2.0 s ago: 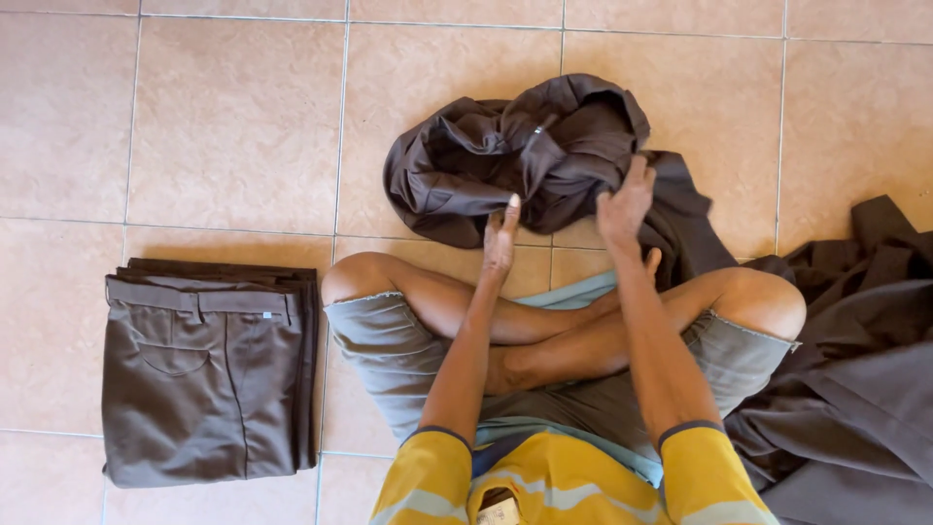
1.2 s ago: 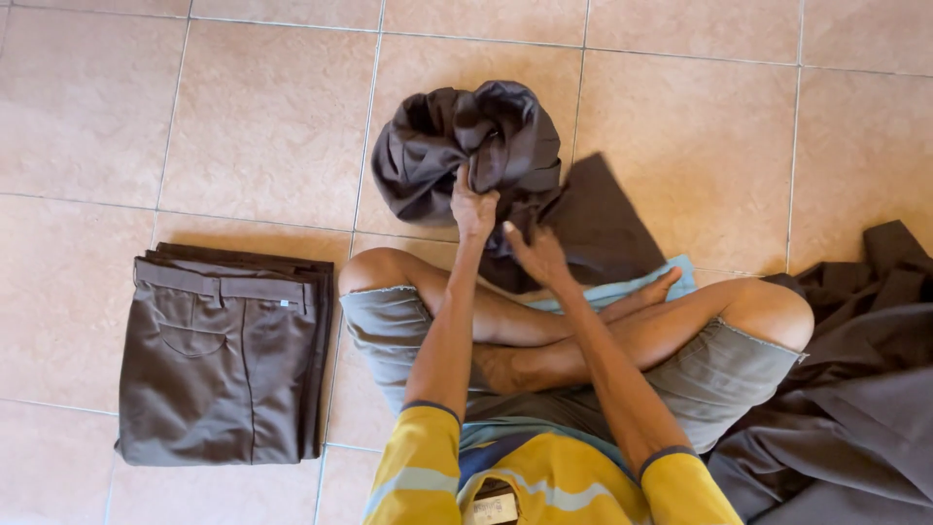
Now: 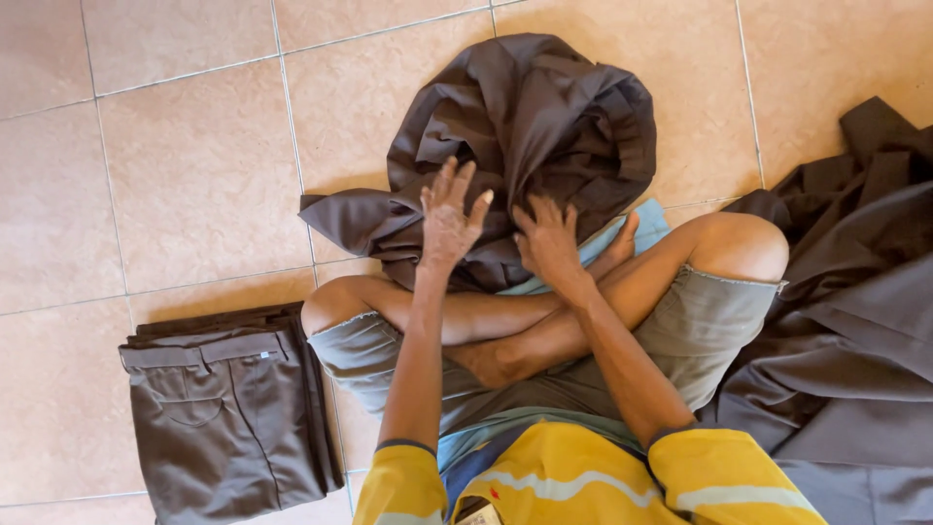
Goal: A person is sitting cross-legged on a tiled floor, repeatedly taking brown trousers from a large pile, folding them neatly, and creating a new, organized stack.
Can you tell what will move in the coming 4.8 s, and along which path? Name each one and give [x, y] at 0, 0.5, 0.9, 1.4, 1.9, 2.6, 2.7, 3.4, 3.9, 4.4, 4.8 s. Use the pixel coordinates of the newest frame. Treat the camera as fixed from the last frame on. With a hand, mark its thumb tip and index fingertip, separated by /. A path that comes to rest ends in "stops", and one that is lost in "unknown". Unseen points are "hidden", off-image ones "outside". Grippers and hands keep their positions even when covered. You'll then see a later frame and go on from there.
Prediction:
brown trousers: [510, 153] [506, 154] [510, 154] [507, 155] [507, 156] [511, 161] [499, 170] [475, 173] [456, 172] [505, 166] [496, 168]
left hand: [486, 196]/[469, 166] [492, 218]/[473, 196] [483, 217]/[461, 200] [482, 217]/[461, 200] [491, 214]/[460, 186] [546, 175]/[545, 160] [460, 148]/[455, 149] [367, 197]/[373, 207] [330, 112]/[338, 122] [585, 199]/[586, 180] [565, 197]/[577, 186]
right hand: [523, 228]/[516, 207] [539, 214]/[552, 205] [553, 217]/[560, 204] [571, 203]/[566, 186] [583, 193]/[592, 172] [587, 198]/[596, 159] [573, 200]/[569, 182] [578, 195]/[577, 171] [550, 228]/[556, 211] [601, 237]/[602, 214] [580, 222]/[585, 205]

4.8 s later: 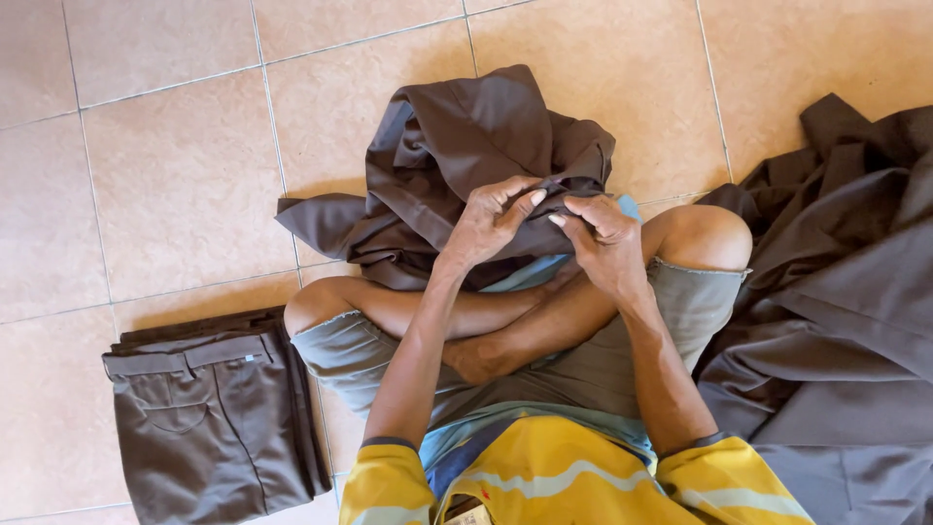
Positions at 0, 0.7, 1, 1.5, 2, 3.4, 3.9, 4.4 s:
brown trousers: [474, 168] [453, 170] [470, 126] [462, 110] [461, 125] [476, 145] [478, 148] [467, 147]
left hand: [541, 193]/[552, 183] [532, 175]/[529, 166] [365, 125]/[355, 127] [296, 219]/[286, 230] [280, 235]/[270, 242] stops
right hand: [558, 218]/[561, 201] [402, 265]/[395, 227] [515, 213]/[503, 206] [532, 203]/[537, 162] [543, 171]/[535, 154] [527, 161]/[514, 152] [522, 167]/[516, 154] [549, 166]/[549, 159]

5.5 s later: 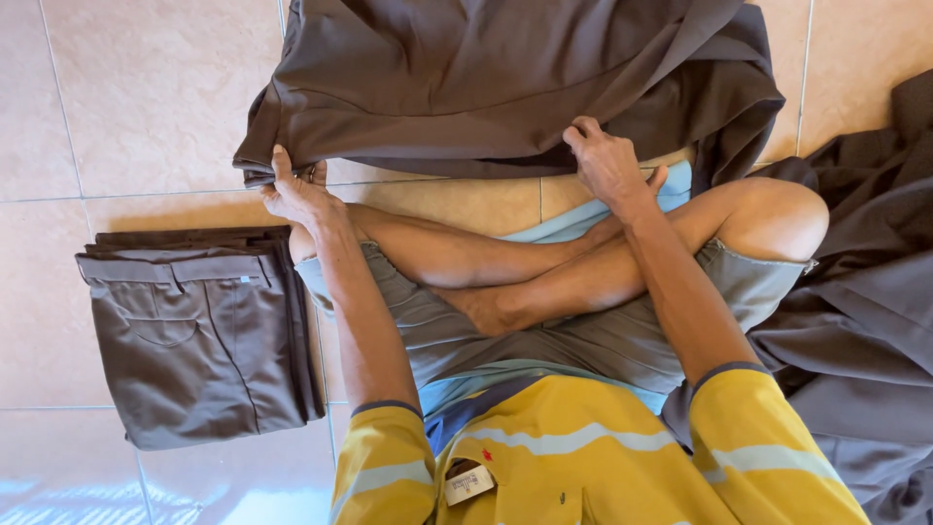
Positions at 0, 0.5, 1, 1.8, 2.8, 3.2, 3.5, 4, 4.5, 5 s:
brown trousers: [510, 88] [511, 89] [513, 82] [507, 56] [558, 63] [475, 99] [440, 108] [449, 108] [463, 20] [452, 83]
left hand: [273, 148]/[271, 160] [272, 150]/[270, 163] [273, 153]/[269, 165] [283, 153]/[280, 152] [534, 127]/[544, 113] [307, 125]/[309, 101] [255, 140]/[251, 116] [226, 122]/[236, 107] [185, 123]/[176, 90] [364, 140]/[359, 121]
right hand: [576, 149]/[578, 143] [587, 164]/[578, 152] [568, 159]/[573, 156] [631, 123]/[613, 110] [572, 120]/[564, 121] [577, 138]/[582, 130] [619, 136]/[613, 132] [680, 78]/[682, 44] [734, 32]/[710, 29] [635, 124]/[644, 108]

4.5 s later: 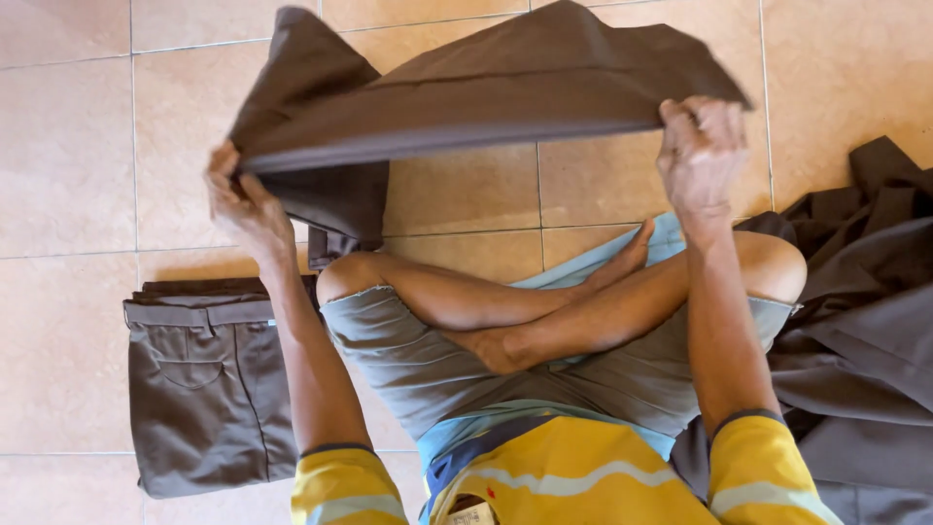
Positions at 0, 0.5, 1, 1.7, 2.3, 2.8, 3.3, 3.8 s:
brown trousers: [466, 105] [460, 155] [438, 151] [443, 146] [459, 154] [447, 153] [452, 156] [438, 152]
left hand: [243, 182]/[242, 157] [383, 201]/[380, 185] [408, 214]/[394, 180] [409, 200]/[393, 176] [428, 228]/[431, 219] [414, 235]/[418, 232] [439, 213]/[424, 203] [439, 226]/[439, 188]
right hand: [681, 111]/[662, 109] [621, 188]/[627, 175] [612, 186]/[620, 184] [607, 171]/[611, 180] [636, 170]/[640, 172] [624, 175]/[638, 175] [626, 173]/[638, 170] [602, 148]/[603, 138]

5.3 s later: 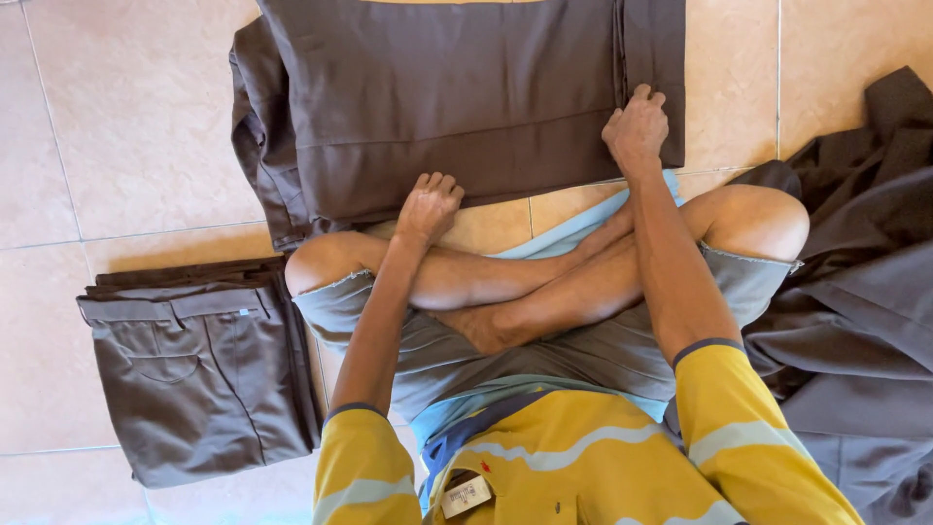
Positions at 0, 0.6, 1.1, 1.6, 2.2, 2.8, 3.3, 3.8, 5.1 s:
brown trousers: [459, 109] [451, 112] [441, 114] [399, 118] [474, 95] [480, 101] [459, 101] [449, 98] [462, 100]
left hand: [447, 199]/[452, 201] [476, 215]/[494, 185] [512, 222]/[526, 190] [512, 225]/[527, 193] [517, 225]/[522, 198] [498, 211]/[498, 179] [490, 183]/[472, 183] [464, 176]/[449, 147] [281, 124]/[287, 134]
right hand: [618, 112]/[639, 98] [649, 99]/[646, 89] [636, 72]/[633, 62] [550, 103]/[559, 93] [695, 83]/[724, 70] [571, 120]/[575, 107] [642, 83]/[652, 73] [632, 96]/[656, 100] [484, 166]/[512, 120]

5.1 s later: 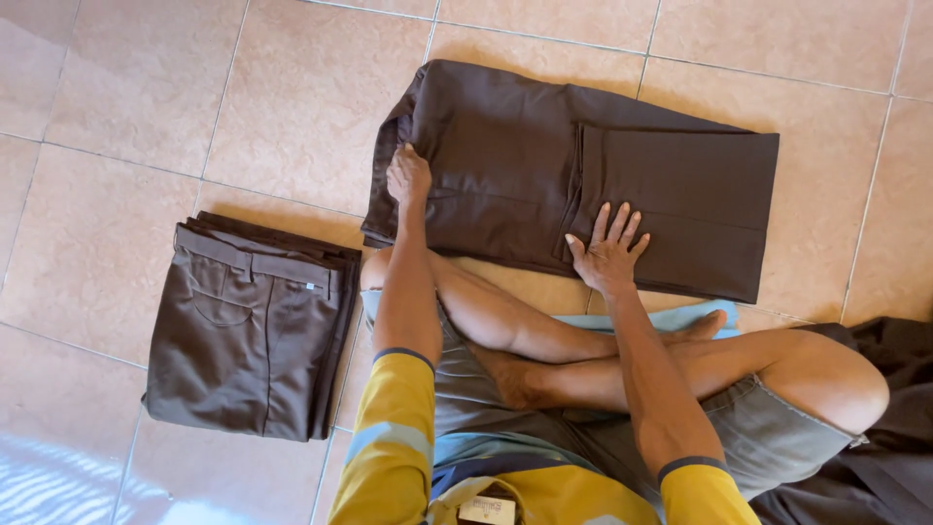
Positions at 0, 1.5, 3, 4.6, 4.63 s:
left hand: [410, 147]/[409, 156] [413, 94]/[397, 79] [563, 228]/[554, 215] [594, 293]/[595, 292] [585, 294]/[588, 296]
right hand: [569, 237]/[606, 208] [567, 238]/[605, 208] [732, 234]/[764, 242] [658, 221]/[677, 226] [666, 224]/[691, 228]

